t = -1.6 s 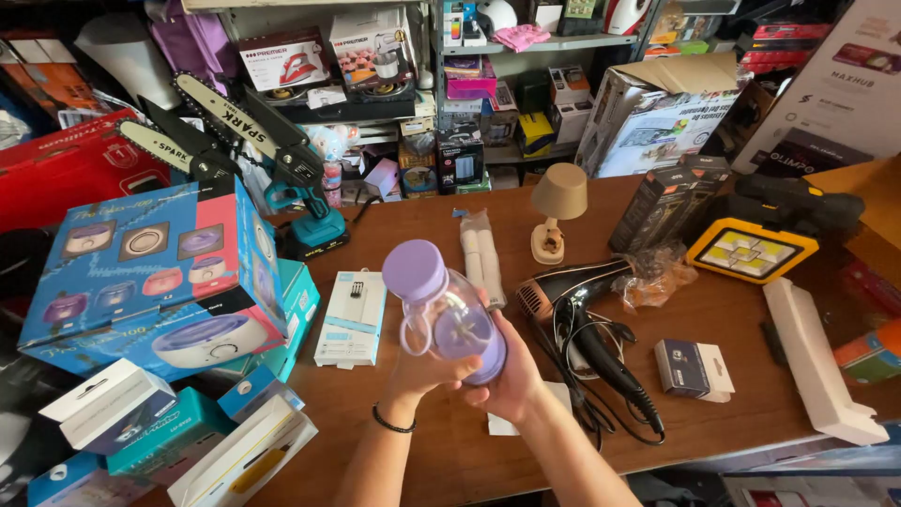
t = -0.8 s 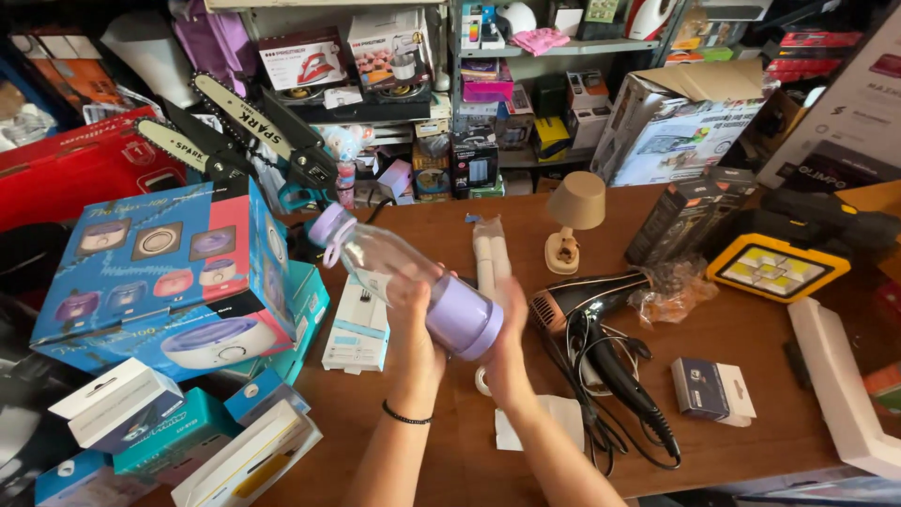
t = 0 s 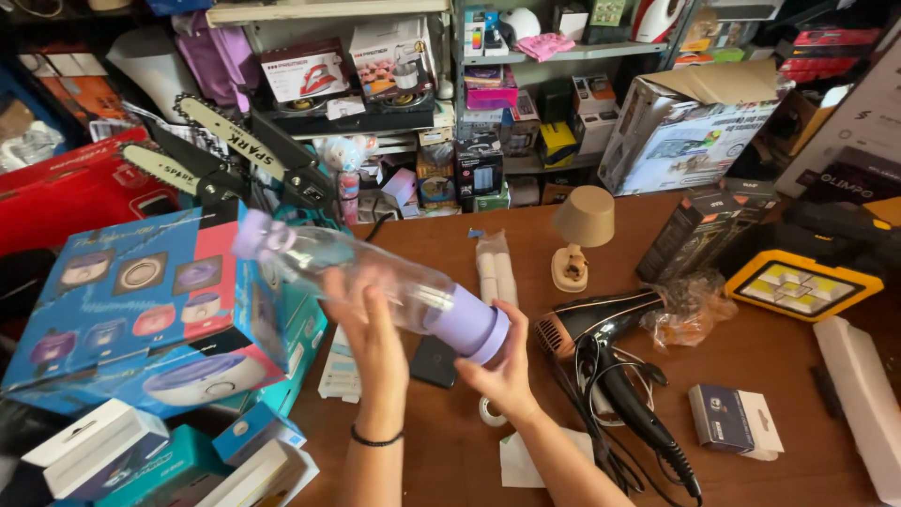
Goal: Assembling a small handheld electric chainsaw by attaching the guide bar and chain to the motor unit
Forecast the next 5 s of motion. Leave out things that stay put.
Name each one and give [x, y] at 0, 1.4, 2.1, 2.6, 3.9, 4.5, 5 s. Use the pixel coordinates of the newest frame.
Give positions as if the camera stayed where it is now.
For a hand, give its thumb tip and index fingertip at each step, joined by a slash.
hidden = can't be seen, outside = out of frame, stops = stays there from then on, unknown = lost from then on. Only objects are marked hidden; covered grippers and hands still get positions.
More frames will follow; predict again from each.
clear blender bottle with purple cap: [335, 265] [336, 306] stops
purple blender motor base: [469, 325] [459, 312] [453, 332] [450, 328] [467, 361] [469, 377] [449, 330]
left hand: [368, 296]/[332, 273] [433, 306]/[467, 305] [440, 315]/[438, 308] [444, 306]/[424, 299] [455, 384]/[471, 313] [478, 393]/[482, 330] [465, 348]/[435, 296]
right hand: [461, 362]/[498, 305] [474, 332]/[471, 288] [468, 343]/[473, 305] [468, 344]/[468, 314] [485, 403]/[491, 400] [488, 394]/[514, 380] [504, 371]/[494, 349]

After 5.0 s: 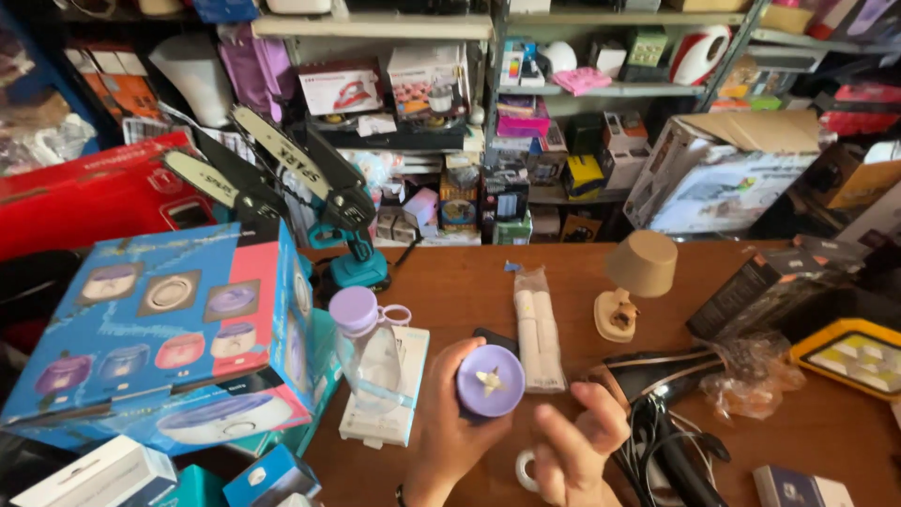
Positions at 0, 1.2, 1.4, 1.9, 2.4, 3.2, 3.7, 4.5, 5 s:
clear blender bottle with purple cap: [369, 352] [369, 352] [369, 352] [369, 352] [369, 352] [357, 348] [415, 315] [410, 337] [408, 367]
purple blender motor base: [490, 383] [477, 373] [477, 379] [474, 383] [480, 373] [529, 356] [583, 368] [478, 384] [499, 397]
left hand: [506, 404]/[477, 344] [452, 363]/[470, 352] [452, 359]/[478, 356] [475, 372]/[468, 358] [452, 366]/[450, 348] [403, 363]/[341, 352] [434, 322]/[417, 297] [419, 361]/[434, 336] [479, 416]/[441, 347]
right hand: [554, 439]/[544, 413] [515, 423]/[523, 364] [505, 409]/[515, 362] [503, 409]/[507, 375] [483, 421]/[508, 353] [533, 396]/[568, 343] [591, 408]/[625, 357] [483, 439]/[504, 407] [547, 377]/[493, 373]

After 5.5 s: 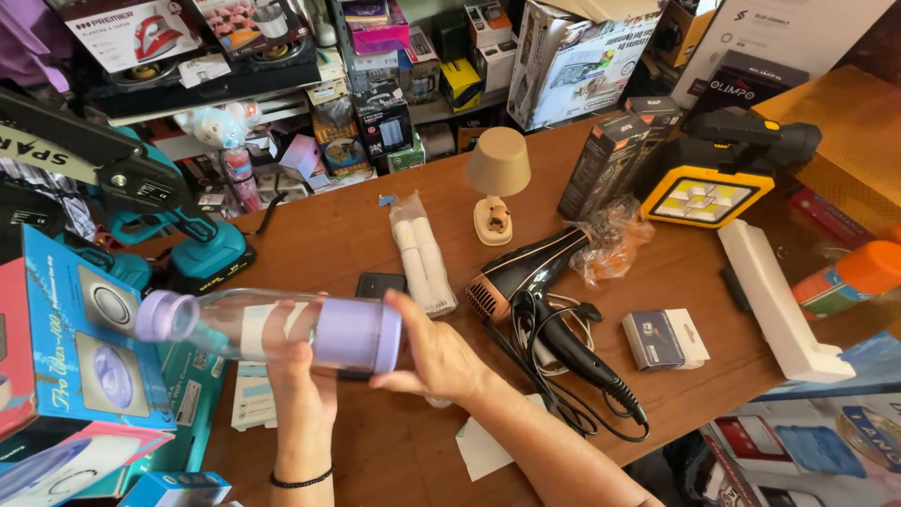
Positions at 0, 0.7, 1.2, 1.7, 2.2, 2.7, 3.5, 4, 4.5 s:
clear blender bottle with purple cap: [251, 325] [251, 324] [259, 330] [282, 327] [289, 315] [294, 322] [279, 315] [259, 339] [259, 341]
purple blender motor base: [356, 335] [364, 332] [375, 333] [372, 342] [392, 328] [384, 347] [357, 326] [359, 336] [360, 335]
left hand: [304, 347]/[289, 307] [318, 336]/[286, 300] [325, 342]/[296, 300] [321, 340]/[313, 303] [332, 351]/[334, 299] [331, 339]/[326, 305] [372, 370]/[304, 334] [353, 348]/[341, 331] [345, 344]/[350, 333]
right hand: [377, 384]/[395, 296] [406, 323]/[391, 301] [384, 372]/[393, 282] [383, 398]/[393, 310] [400, 369]/[422, 287] [399, 399]/[415, 313] [356, 374]/[378, 282] [386, 358]/[394, 299] [389, 351]/[397, 298]

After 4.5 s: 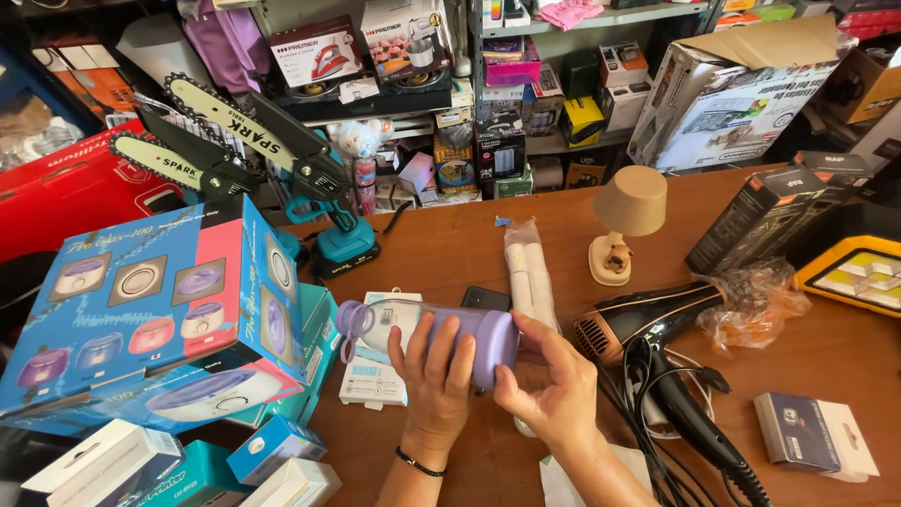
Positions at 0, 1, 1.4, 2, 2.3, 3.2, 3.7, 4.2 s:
clear blender bottle with purple cap: [394, 330] [385, 330] [379, 332] [390, 333] [404, 330] [410, 332] [426, 334] [428, 335]
white paper with yellow sticker: [594, 480] [594, 480] [594, 480] [594, 480] [594, 480] [594, 480] [594, 480] [665, 449]
left hand: [460, 351]/[469, 341] [456, 350]/[461, 340] [449, 337]/[463, 337] [456, 345]/[450, 333] [478, 355]/[448, 329] [477, 368]/[451, 330] [475, 350]/[450, 336] [476, 350]/[452, 336]
right hand: [501, 368]/[518, 319] [491, 367]/[503, 355] [500, 362]/[498, 355] [511, 356]/[505, 356] [509, 355]/[504, 353] [532, 357]/[532, 342] [688, 462]/[710, 411] [757, 402]/[751, 356]

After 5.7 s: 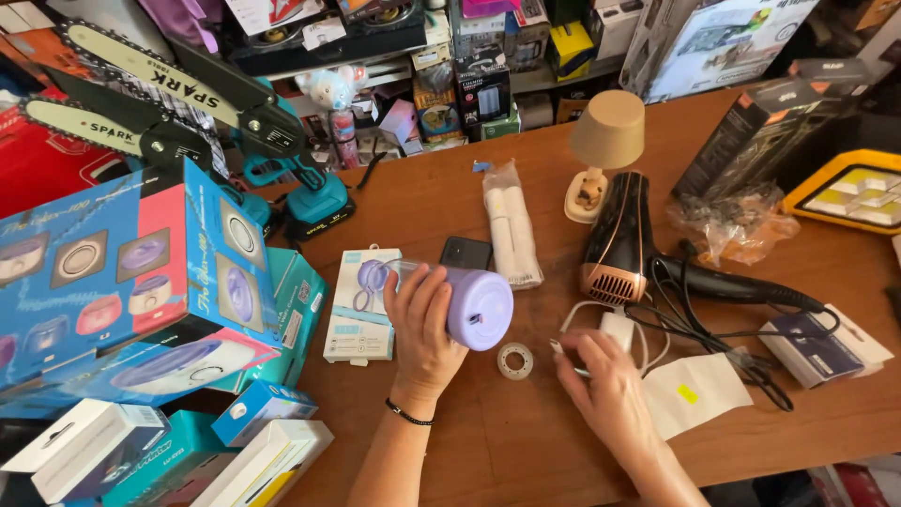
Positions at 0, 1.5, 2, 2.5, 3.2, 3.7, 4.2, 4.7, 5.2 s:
white charger with cable: [615, 332] [600, 320] [601, 310] [593, 315] [574, 335] [608, 328] stops
left hand: [475, 301]/[446, 291] [460, 299]/[470, 294] [464, 299]/[467, 295] [463, 298]/[443, 282] [459, 294]/[438, 277] [464, 299]/[453, 281] [494, 310]/[488, 288] stops
right hand: [560, 357]/[562, 344] [525, 330]/[514, 312] [523, 330]/[509, 310] [561, 315]/[549, 285] [582, 376]/[567, 342] [511, 308]/[504, 272] [509, 328]/[522, 314] [503, 329]/[519, 318] [506, 331]/[510, 318]

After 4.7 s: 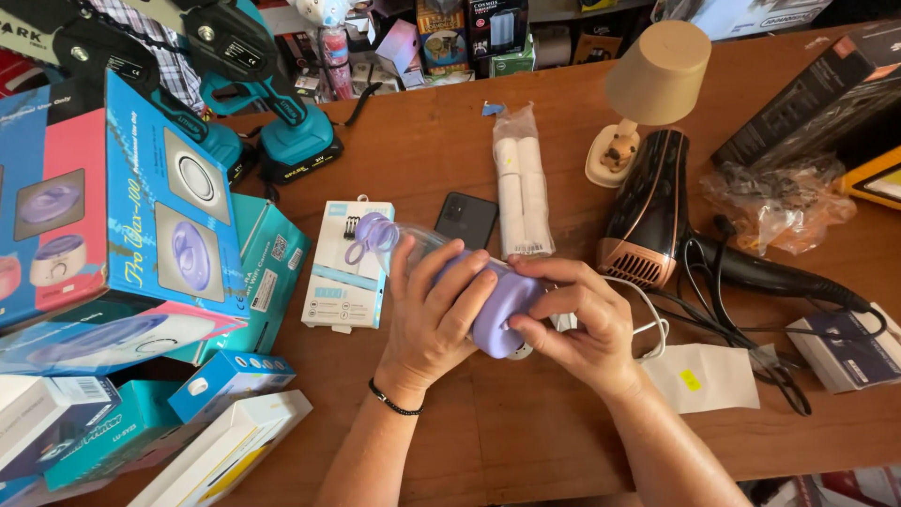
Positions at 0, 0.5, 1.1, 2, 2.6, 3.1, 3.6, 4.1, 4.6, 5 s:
clear blender bottle with purple cap: [415, 255] [412, 258] [413, 259] [421, 254] [410, 248] [421, 249] [417, 247] [450, 209] [420, 231] outside
purple blender motor base: [493, 304] [492, 304] [493, 305] [495, 307] [493, 301] [492, 307] [495, 298] [518, 317] [488, 307] [127, 309]
left hand: [499, 291]/[500, 273] [501, 293]/[497, 273] [505, 298]/[497, 273] [502, 296]/[493, 273] [491, 287]/[506, 284] [497, 293]/[497, 278] [505, 296]/[497, 271] [499, 302]/[529, 305] [500, 314]/[413, 234] [96, 335]/outside
right hand: [508, 323]/[528, 310] [512, 324]/[518, 309] [508, 325]/[517, 306] [505, 324]/[504, 265] [513, 313]/[509, 270] [530, 301]/[512, 267] [504, 345]/[516, 261] [529, 311]/[509, 259] [474, 342]/[512, 269] [465, 370]/[479, 306]

